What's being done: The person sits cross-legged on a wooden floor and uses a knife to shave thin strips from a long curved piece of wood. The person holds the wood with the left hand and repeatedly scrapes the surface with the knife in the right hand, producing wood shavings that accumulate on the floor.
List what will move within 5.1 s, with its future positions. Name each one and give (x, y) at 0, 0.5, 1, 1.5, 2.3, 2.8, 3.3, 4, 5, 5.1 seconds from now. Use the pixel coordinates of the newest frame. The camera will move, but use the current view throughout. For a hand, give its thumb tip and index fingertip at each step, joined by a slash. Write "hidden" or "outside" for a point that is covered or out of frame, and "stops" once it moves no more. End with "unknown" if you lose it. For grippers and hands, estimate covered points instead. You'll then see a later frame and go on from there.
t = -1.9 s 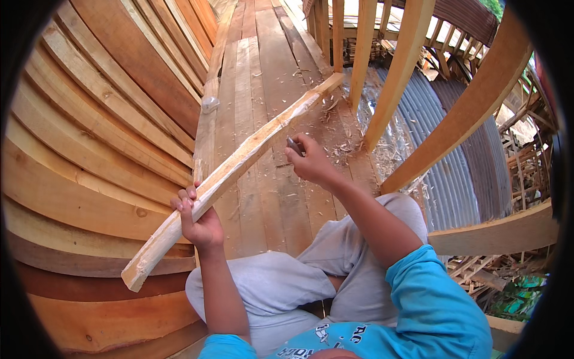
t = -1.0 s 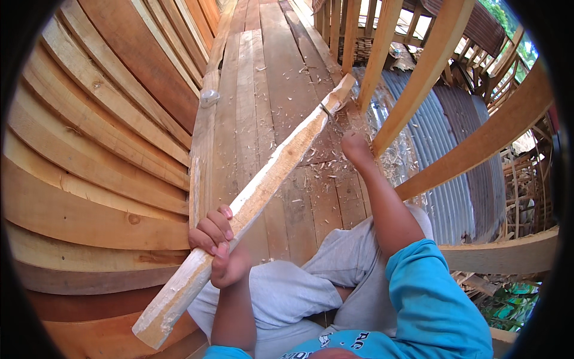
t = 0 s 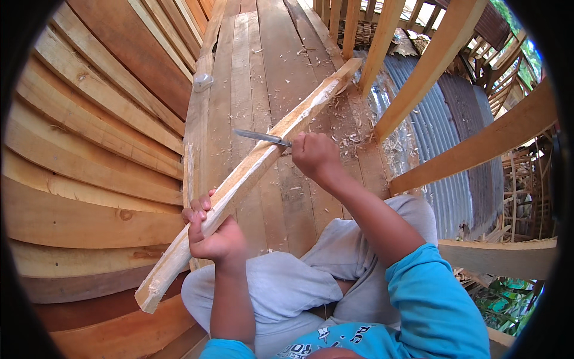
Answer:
long pale piece of wood: (256, 162) (258, 170) (262, 167) (258, 169) (237, 169) (223, 181) (232, 172) (234, 169) (230, 176) (232, 173)
knife with dark handle: (276, 140) (260, 160) (287, 138) (320, 116) (315, 110) (439, 84) (452, 94) (471, 110) (322, 116) (333, 102)
left hand: (199, 217)/(194, 219) (205, 227)/(194, 226) (211, 224)/(199, 223) (210, 219)/(198, 220) (178, 220)/(170, 222) stops
right hand: (300, 135)/(306, 151) (284, 156)/(291, 171) (311, 138)/(312, 153) (335, 120)/(336, 132) (327, 114)/(323, 128) (429, 74)/(382, 80) unknown

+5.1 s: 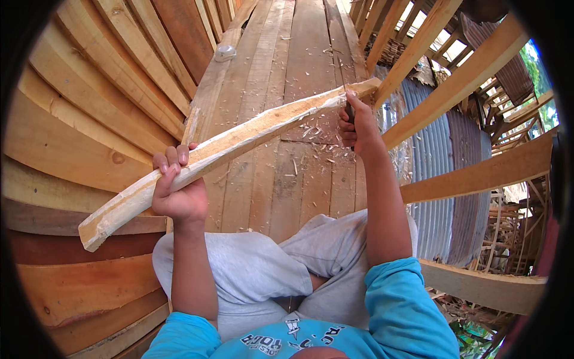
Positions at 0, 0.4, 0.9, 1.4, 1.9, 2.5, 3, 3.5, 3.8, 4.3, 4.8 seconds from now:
long pale piece of wood: (238, 140) (247, 136) (249, 135) (242, 137) (235, 140) (239, 138) (234, 140) (238, 138) stops
knife with dark handle: (347, 103) (357, 125) (395, 100) (291, 185) (344, 126) (350, 133) (373, 132) (352, 142) (359, 136) (341, 135) (349, 123)
right hand: (347, 92)/(350, 119) (360, 101)/(364, 124) (395, 116)/(398, 113) (316, 187)/(307, 178) (345, 141)/(349, 133) (359, 148)/(361, 147) (373, 151)/(376, 148) (364, 154)/(368, 151) (368, 153)/(373, 150) (348, 147)/(350, 141) (351, 136)/(354, 135)

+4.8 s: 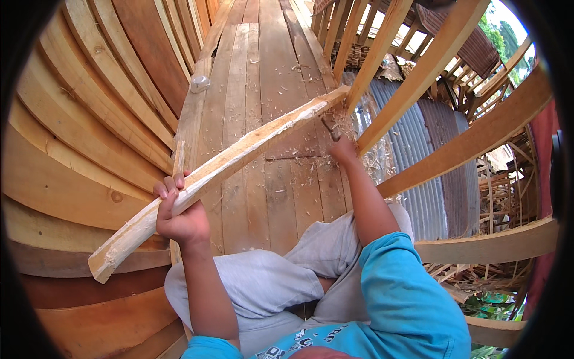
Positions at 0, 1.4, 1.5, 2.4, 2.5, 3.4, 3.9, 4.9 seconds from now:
long pale piece of wood: (233, 156) (235, 160) (236, 160) (239, 157) (240, 158) (234, 162) (226, 157) (214, 173)
knife with dark handle: (331, 131) (297, 125) (293, 126) (273, 133) (278, 129) (270, 137) (260, 148) (267, 136)
left hand: (175, 193)/(166, 193) (183, 191)/(172, 191) (183, 191)/(172, 191) (183, 193)/(175, 196) (185, 193)/(177, 196) (164, 204)/(158, 206) (114, 224)/(114, 230) (129, 220)/(131, 227)
right hand: (335, 144)/(338, 142) (300, 144)/(306, 150) (298, 145)/(302, 151) (298, 133)/(298, 153) (301, 133)/(300, 151) (295, 137)/(295, 157) (287, 144)/(290, 168) (283, 142)/(287, 163)

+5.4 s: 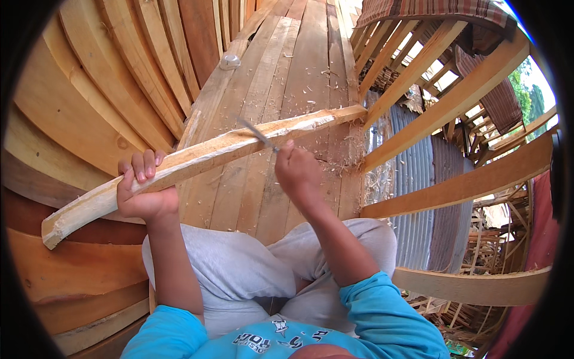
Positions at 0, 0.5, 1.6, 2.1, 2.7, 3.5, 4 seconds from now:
long pale piece of wood: (220, 150) (222, 149) (211, 159) (216, 157) (212, 155) (193, 160) (199, 161)
knife with dark handle: (265, 140) (251, 142) (255, 147) (288, 121) (289, 123) (317, 118) (302, 119)
left hand: (129, 172)/(128, 177) (130, 172)/(129, 182) (118, 174)/(124, 181) (130, 174)/(131, 184) (128, 174)/(130, 180) (136, 176)/(136, 178) (131, 173)/(132, 176)
right hand: (293, 141)/(292, 162) (282, 142)/(282, 163) (289, 146)/(290, 165) (308, 133)/(304, 151) (308, 131)/(305, 151) (338, 130)/(339, 145) (310, 131)/(304, 141)

